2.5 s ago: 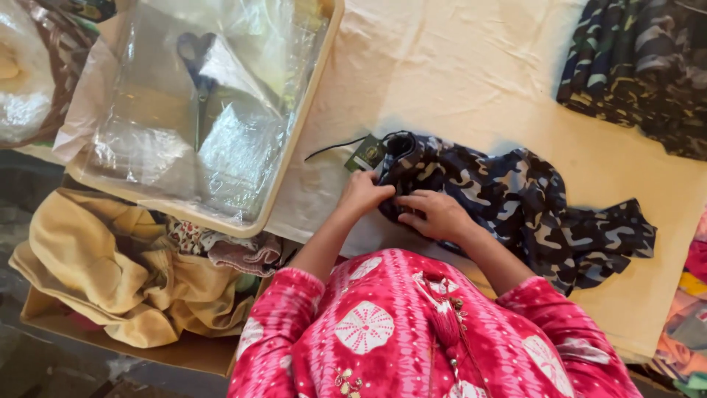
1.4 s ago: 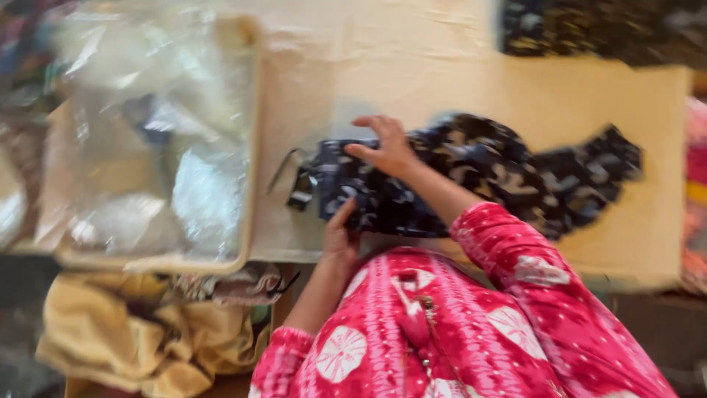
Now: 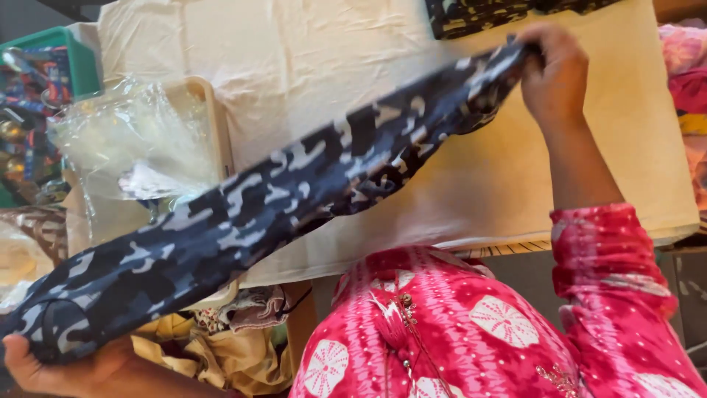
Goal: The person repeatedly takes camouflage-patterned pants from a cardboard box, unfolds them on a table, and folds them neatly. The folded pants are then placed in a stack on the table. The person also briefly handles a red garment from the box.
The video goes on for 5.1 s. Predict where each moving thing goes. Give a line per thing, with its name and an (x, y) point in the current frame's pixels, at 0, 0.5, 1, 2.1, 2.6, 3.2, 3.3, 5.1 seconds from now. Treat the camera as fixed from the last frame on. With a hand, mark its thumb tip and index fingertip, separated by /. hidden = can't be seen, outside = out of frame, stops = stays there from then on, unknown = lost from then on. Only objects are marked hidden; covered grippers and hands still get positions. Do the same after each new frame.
blue camouflage pants: (282, 193) (290, 196) (310, 185) (271, 216) (298, 207) (281, 227) (283, 224) (339, 213)
left hand: (54, 335)/(9, 318) (69, 334)/(83, 299) (101, 325)/(109, 302) (84, 336)/(99, 309) (115, 322)/(123, 306) (115, 327)/(123, 309) (110, 324)/(120, 303) (156, 309)/(151, 313)
right hand: (527, 60)/(519, 49) (468, 129)/(483, 111) (526, 90)/(541, 91) (451, 77)/(450, 74) (441, 84)/(437, 83) (498, 156)/(494, 148) (497, 169)/(493, 161) (508, 130)/(534, 134)

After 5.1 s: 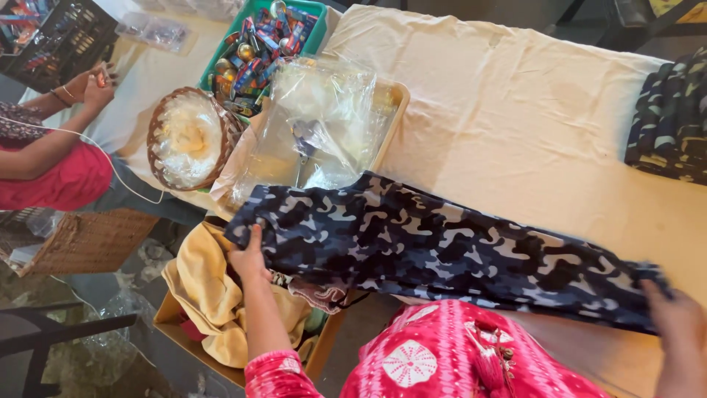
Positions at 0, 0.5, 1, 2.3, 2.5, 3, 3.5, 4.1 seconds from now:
blue camouflage pants: (436, 249) (482, 258) (563, 282) (549, 268) (542, 266) (560, 273) (548, 269) (525, 261)
left hand: (255, 224)/(243, 225) (285, 153)/(282, 146) (367, 210)/(362, 205) (376, 204)/(371, 205) (376, 204)/(372, 203) (380, 208)/(367, 198) (447, 258)/(431, 218) (452, 269)/(433, 223)

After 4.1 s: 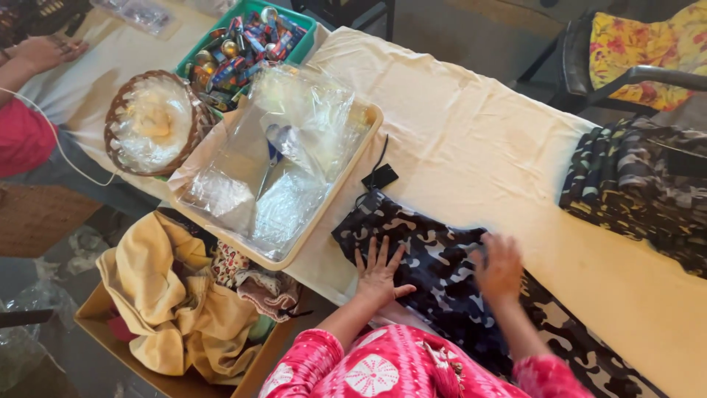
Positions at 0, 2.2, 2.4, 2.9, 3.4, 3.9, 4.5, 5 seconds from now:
blue camouflage pants: (481, 293) (504, 312) (503, 329) (482, 287) (458, 281) stops
left hand: (414, 292)/(403, 246) (415, 281)/(406, 245) (423, 286)/(420, 267) (466, 282)/(470, 290) (447, 278)/(450, 270) (427, 285)/(420, 256) (431, 295)/(426, 261) (445, 314)/(458, 283)
right hand: (473, 256)/(485, 240) outside outside (555, 351)/(562, 337) (511, 364)/(514, 347) (549, 367)/(573, 370) (547, 360)/(580, 361) (566, 368)/(580, 375)

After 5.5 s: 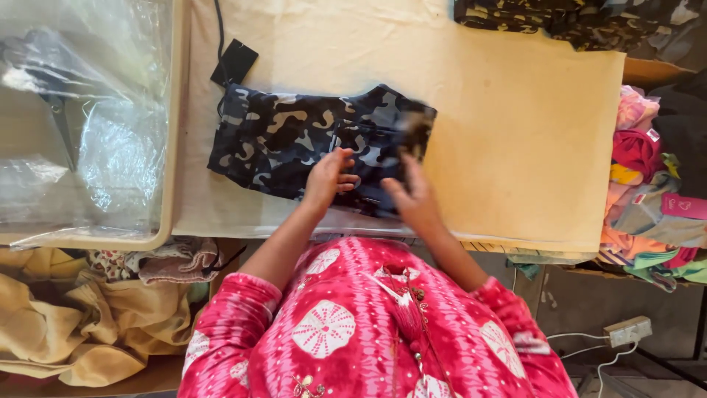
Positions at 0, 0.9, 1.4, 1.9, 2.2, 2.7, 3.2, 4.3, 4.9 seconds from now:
blue camouflage pants: (326, 146) (321, 146) (328, 146) (331, 145) (367, 153) (371, 153) (378, 153) (369, 155) (378, 158)
left hand: (342, 154)/(351, 152) (257, 159)/(200, 162) (263, 140)/(225, 133) (263, 142)/(263, 133) (380, 202)/(371, 153) (343, 194)/(319, 152) (368, 206)/(377, 162) (330, 163)/(322, 139) (346, 177)/(326, 146)
right hand: (392, 179)/(408, 154) (330, 205)/(325, 167) (365, 168)/(362, 151) (384, 160)/(379, 152) (427, 141)/(399, 141) (421, 144)/(417, 142) (434, 105)/(435, 112) (423, 160)/(433, 151) (399, 155)/(437, 149)

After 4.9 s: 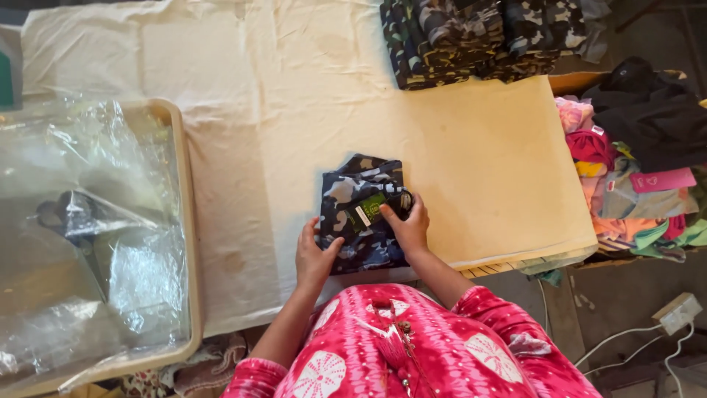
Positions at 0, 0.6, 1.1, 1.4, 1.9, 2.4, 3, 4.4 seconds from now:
blue camouflage pants: (365, 216) (378, 208) (506, 149) (600, 60) outside outside outside hidden
pale pink garment with dark trim: (210, 378) (210, 378) (210, 378) (210, 378) (210, 378) (210, 378) hidden (232, 335)
left hand: (341, 241)/(316, 219) (361, 247)/(338, 243) (350, 261)/(338, 261) (358, 259)/(342, 260) (353, 270)/(336, 272) (355, 269)/(338, 273) (365, 257)/(349, 262) (206, 322)/(197, 322)
right hand: (382, 208)/(415, 192) (391, 204)/(398, 196) (505, 147)/(510, 120) (595, 55)/(609, 21) outside outside (577, 32)/(560, 34) (411, 179)/(428, 153)

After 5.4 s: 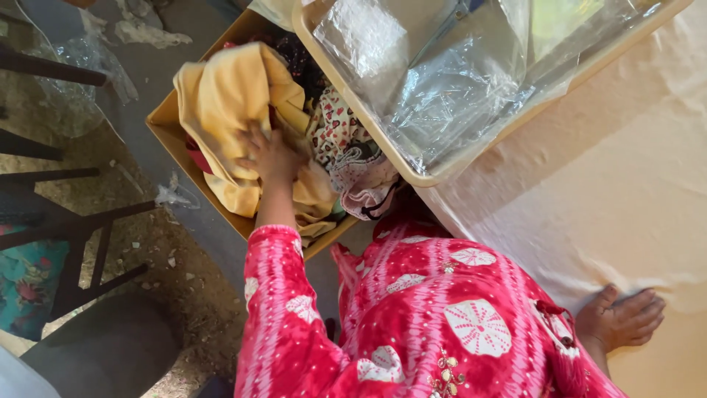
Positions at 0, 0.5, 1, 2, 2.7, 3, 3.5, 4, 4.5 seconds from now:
yellow garment: (243, 127) (261, 136) (245, 138) (245, 138) (251, 131) (244, 125) (257, 130) stops
white heart-print garment: (334, 124) (334, 124) (324, 101) (328, 117) stops
dark grey patterned garment: hidden hidden hidden hidden hidden hidden (309, 159) (340, 145) (324, 163)
left hand: (308, 154)/(284, 137) (327, 214)/(321, 206) (294, 118)/(298, 94) (328, 164)/(303, 154) (309, 145)/(293, 147) (291, 149)/(289, 149) (275, 110)/(288, 115) (340, 171)/(302, 133) (295, 141)/(293, 127)
right hand: (613, 285)/(653, 292) (617, 283)/(654, 288) (614, 284)/(649, 287) (614, 282)/(650, 285) (618, 285)/(653, 289) (615, 286)/(652, 286) (609, 283)/(646, 285) (597, 274)/(630, 278) (593, 274)/(625, 279)

